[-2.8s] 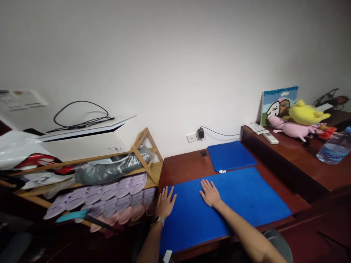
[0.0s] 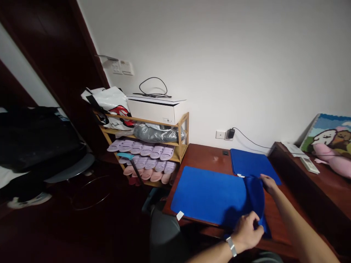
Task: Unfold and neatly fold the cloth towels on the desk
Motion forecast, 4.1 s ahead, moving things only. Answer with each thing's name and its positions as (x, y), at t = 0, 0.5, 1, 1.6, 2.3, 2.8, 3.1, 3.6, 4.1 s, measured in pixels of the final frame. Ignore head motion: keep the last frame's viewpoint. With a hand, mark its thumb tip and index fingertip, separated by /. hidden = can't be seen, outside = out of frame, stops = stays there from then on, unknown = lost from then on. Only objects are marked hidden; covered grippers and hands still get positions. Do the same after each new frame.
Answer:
blue cloth towel: (218, 199) (202, 199) (199, 198) (198, 180) (229, 180) (236, 179) (242, 194) (240, 179) (232, 200)
left hand: (260, 229)/(261, 224) (180, 204)/(183, 207) (171, 208)/(172, 204) (172, 179)/(171, 178) (192, 156)/(187, 149) (201, 165)/(199, 161) (204, 160)/(202, 158) (198, 157)/(196, 156) (196, 154)/(196, 153)
right hand: (254, 173)/(254, 173) (187, 163)/(188, 163) (186, 169)/(183, 168) (222, 151)/(220, 151) (262, 159)/(257, 157) (285, 167)/(280, 163) (297, 172)/(294, 169) (290, 185)/(288, 184) (271, 167)/(268, 166)

